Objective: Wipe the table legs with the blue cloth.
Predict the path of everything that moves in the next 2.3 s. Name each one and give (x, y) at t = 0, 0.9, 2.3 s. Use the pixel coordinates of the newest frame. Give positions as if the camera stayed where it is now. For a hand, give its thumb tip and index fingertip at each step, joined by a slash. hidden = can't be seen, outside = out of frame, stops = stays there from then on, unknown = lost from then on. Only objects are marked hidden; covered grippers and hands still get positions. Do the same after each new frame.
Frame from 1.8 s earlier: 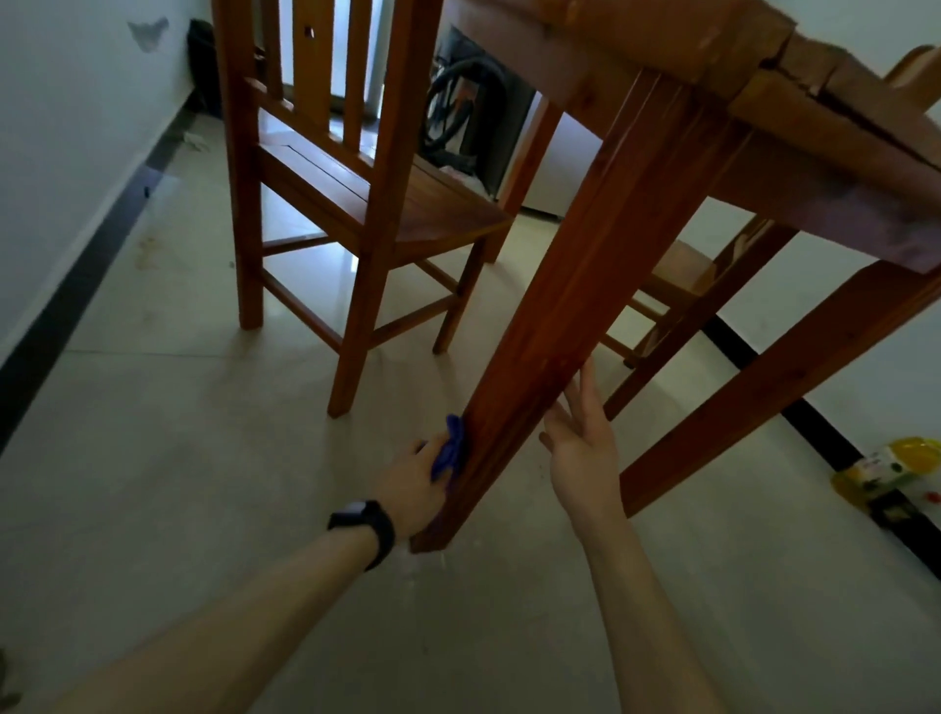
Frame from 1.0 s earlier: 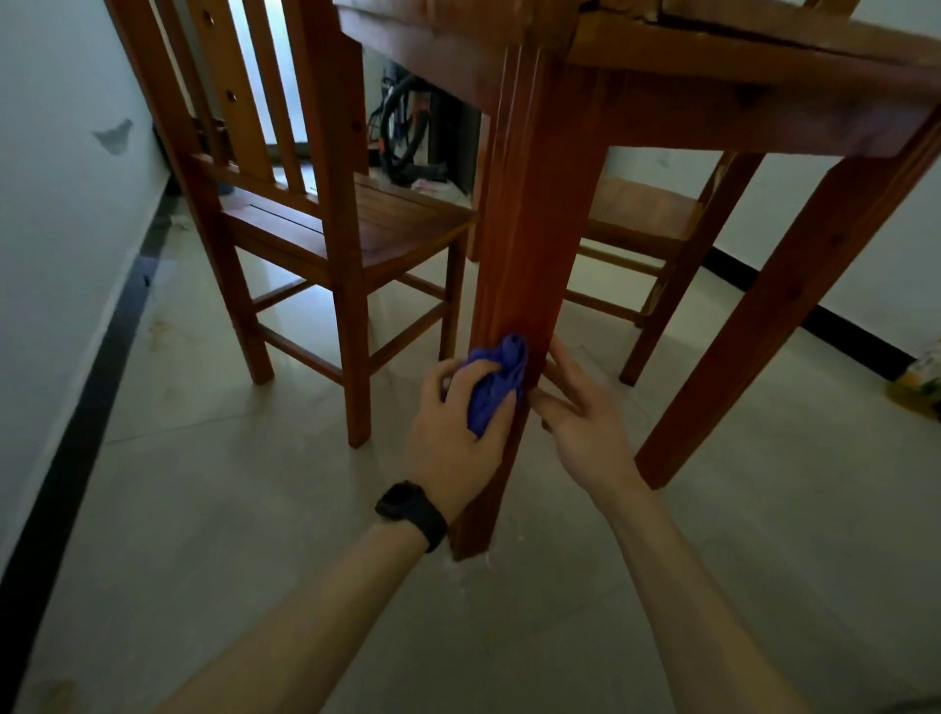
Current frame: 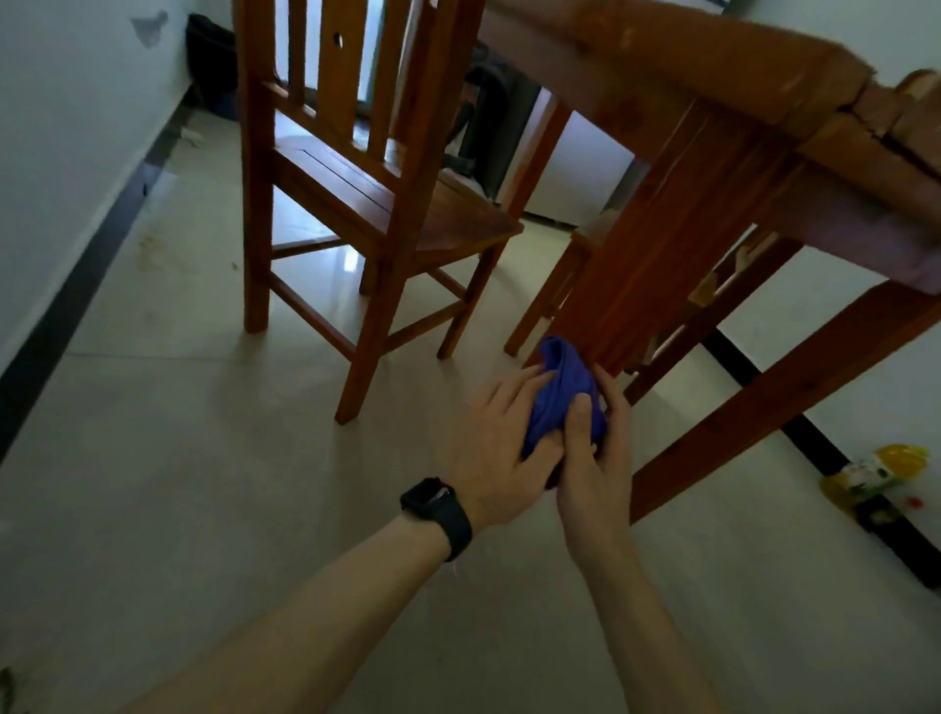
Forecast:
blue cloth: (565, 397) (557, 428) (600, 250)
left hand: (570, 418)/(563, 373) (482, 374)/(517, 366) (582, 285)/(594, 225)
right hand: (580, 394)/(584, 366) (557, 433)/(574, 405) (562, 387)/(617, 352)

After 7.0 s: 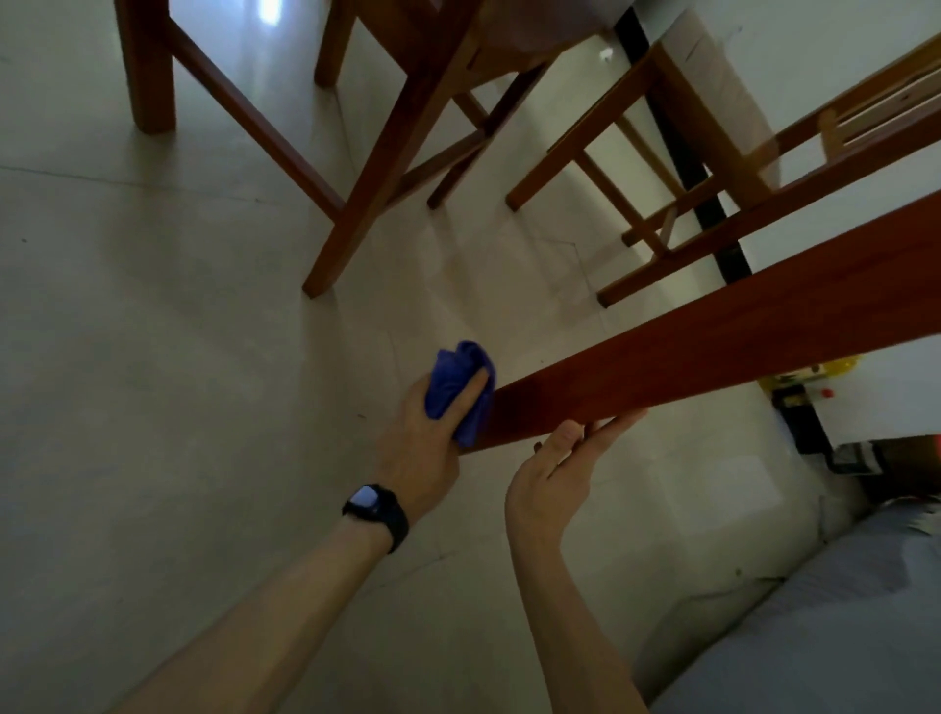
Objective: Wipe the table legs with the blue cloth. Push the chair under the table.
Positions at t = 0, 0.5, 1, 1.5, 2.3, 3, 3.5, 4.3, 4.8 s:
blue cloth: (460, 389) (460, 365) (494, 359) (361, 556) hidden outside outside outside outside
wooden slat-back chair: (375, 74) (375, 74) (375, 74) (375, 74) (375, 74) (375, 74) (375, 74) (375, 74) outside
left hand: (457, 421)/(481, 358) (484, 397)/(517, 328) (505, 411)/(565, 360) (415, 711)/(454, 558) unknown
right hand: (575, 418)/(643, 404) (576, 417)/(649, 400) (569, 417)/(635, 400) outside/(680, 626) unknown

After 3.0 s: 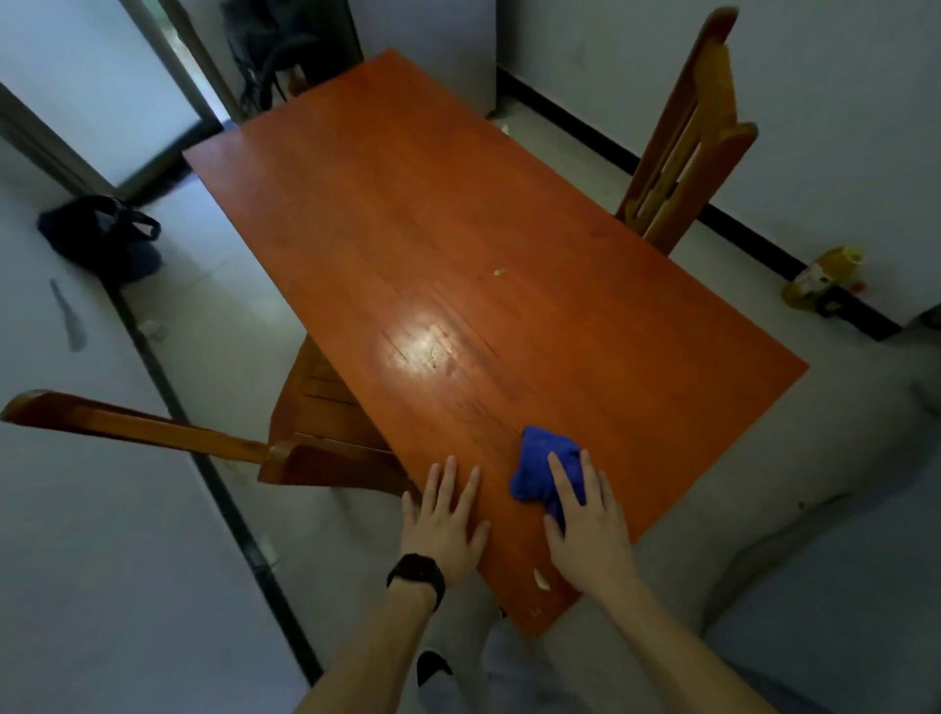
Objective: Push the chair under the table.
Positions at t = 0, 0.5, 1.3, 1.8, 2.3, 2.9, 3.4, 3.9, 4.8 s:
wooden slat-back chair: (294, 434) (294, 434) (294, 434) (334, 427) (285, 432) (310, 397) (313, 371) (312, 356) hidden
left hand: (491, 517)/(473, 463) (439, 501)/(445, 442) (92, 430)/(107, 386) (84, 434)/(96, 422) outside/(61, 379) (93, 329)/(125, 312) (120, 262)/(173, 265) (173, 253)/(194, 242) (692, 440)/(731, 396)
right hand: (548, 515)/(563, 452) (527, 534)/(536, 492) (175, 478)/(230, 409) (183, 451)/(237, 452) (73, 458)/(130, 470) (111, 384)/(174, 408) (153, 321)/(223, 351) (194, 304)/(241, 338) outside

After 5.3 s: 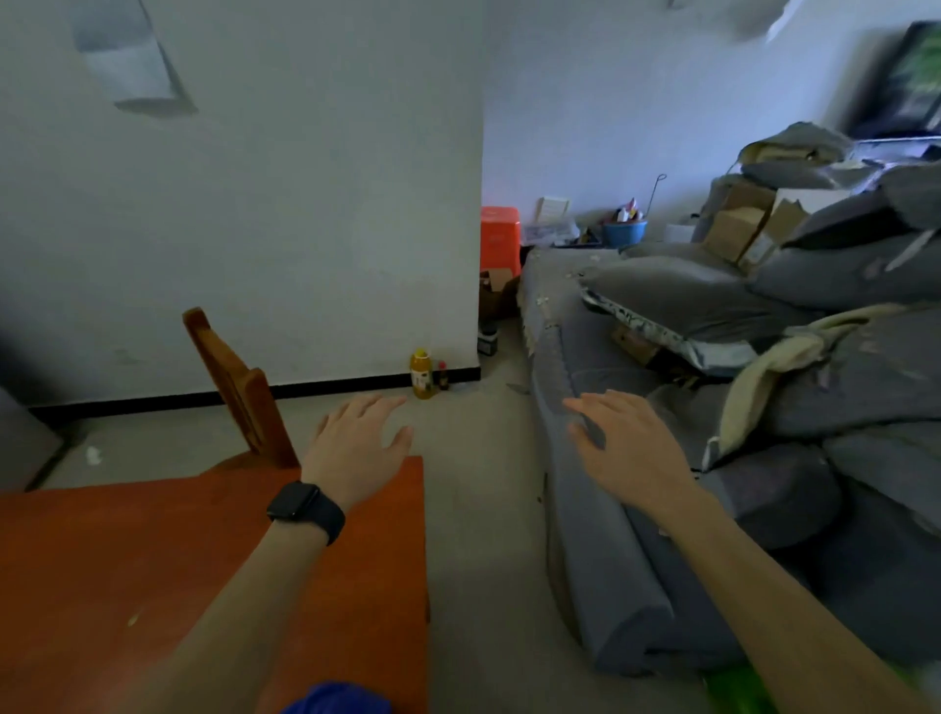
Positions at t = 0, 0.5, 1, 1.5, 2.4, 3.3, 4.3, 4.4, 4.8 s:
wooden slat-back chair: (247, 405) (247, 405) (247, 405) (241, 393) (220, 403) (144, 451) (131, 457) (128, 448) (150, 454)
left hand: (409, 423)/(401, 394) (423, 339)/(416, 328) (320, 309)/(309, 306) (245, 340)/(224, 359) (223, 340)/(248, 362) (125, 374)/(161, 402) (120, 384)/(152, 414) (120, 385)/(151, 405) (210, 415)/(208, 442)
right hand: (572, 423)/(565, 399) (541, 305)/(536, 297) (409, 252)/(402, 256) (265, 272)/(250, 278) (156, 330)/(155, 338) (10, 407)/(13, 412) (16, 397)/outside (53, 381)/(39, 407) (172, 358)/(156, 386)

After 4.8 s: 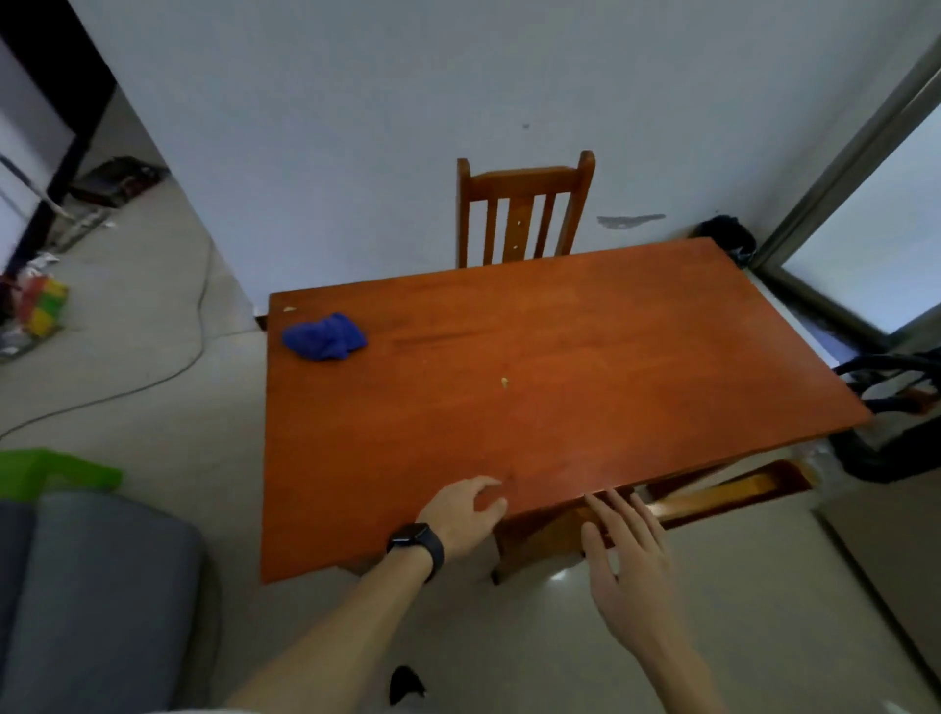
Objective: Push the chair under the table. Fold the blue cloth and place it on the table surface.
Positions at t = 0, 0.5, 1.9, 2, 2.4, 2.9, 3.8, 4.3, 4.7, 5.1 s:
blue cloth: (324, 337) (324, 337) (284, 307) (272, 316) (174, 242) (121, 168) (176, 99) (205, 173) (250, 149) (240, 211)
left hand: (506, 496)/(499, 478) (323, 419)/(317, 402) (271, 298)/(316, 270) (273, 288)/(292, 284) (168, 217)/(186, 220) (113, 93)/(125, 98) (185, 43)/(193, 57) (201, 98)/(210, 104) (235, 100)/(242, 108) (247, 153)/(254, 158)
right hand: (587, 527)/(588, 496) (389, 427)/(402, 402) (277, 300)/(279, 301) (270, 298)/(276, 303) (174, 231)/(222, 204) (158, 182)/(155, 170) (256, 199)/(268, 190) (250, 86)/(250, 94) (283, 138)/(283, 135) (272, 206)/(272, 208)

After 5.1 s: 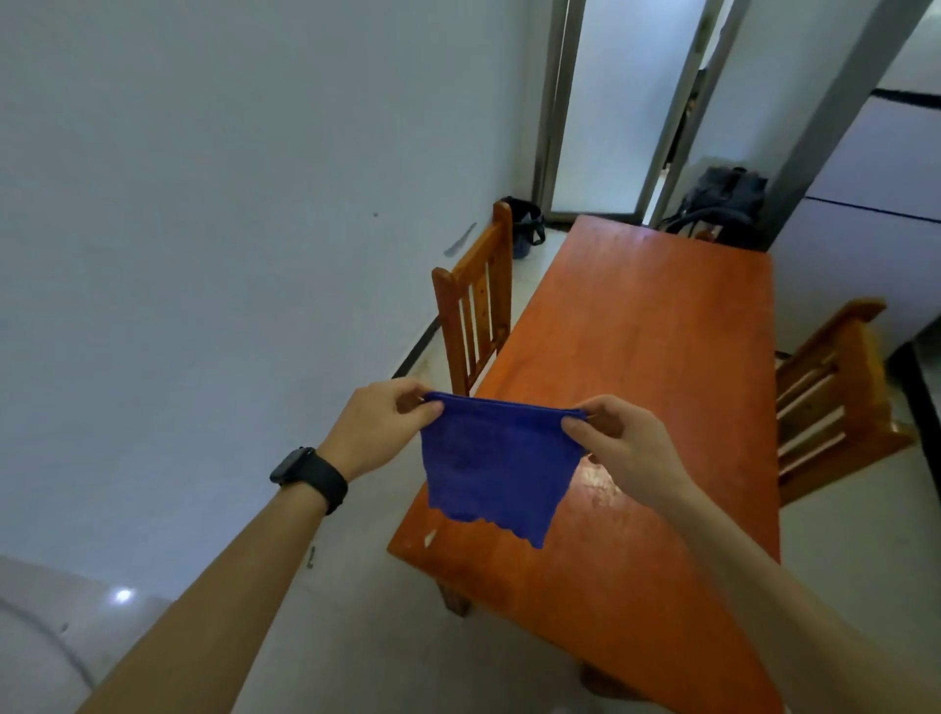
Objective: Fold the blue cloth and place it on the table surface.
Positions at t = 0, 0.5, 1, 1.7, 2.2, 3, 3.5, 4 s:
blue cloth: (496, 461) (506, 455) (506, 469) (505, 471) (498, 478) (462, 505) (459, 515) (462, 516)
left hand: (441, 398)/(444, 397) (470, 409)/(469, 409) (467, 485)/(469, 482) (500, 479)/(498, 453) (477, 482)/(473, 446) (441, 512)/(445, 470) (436, 525)/(443, 484) (448, 520)/(452, 479)
right hand: (570, 418)/(568, 421) (557, 424)/(556, 423) (544, 504)/(543, 494) (515, 473)/(528, 447) (522, 495)/(543, 472) (489, 524)/(514, 501) (481, 537)/(508, 510) (469, 521)/(506, 497)

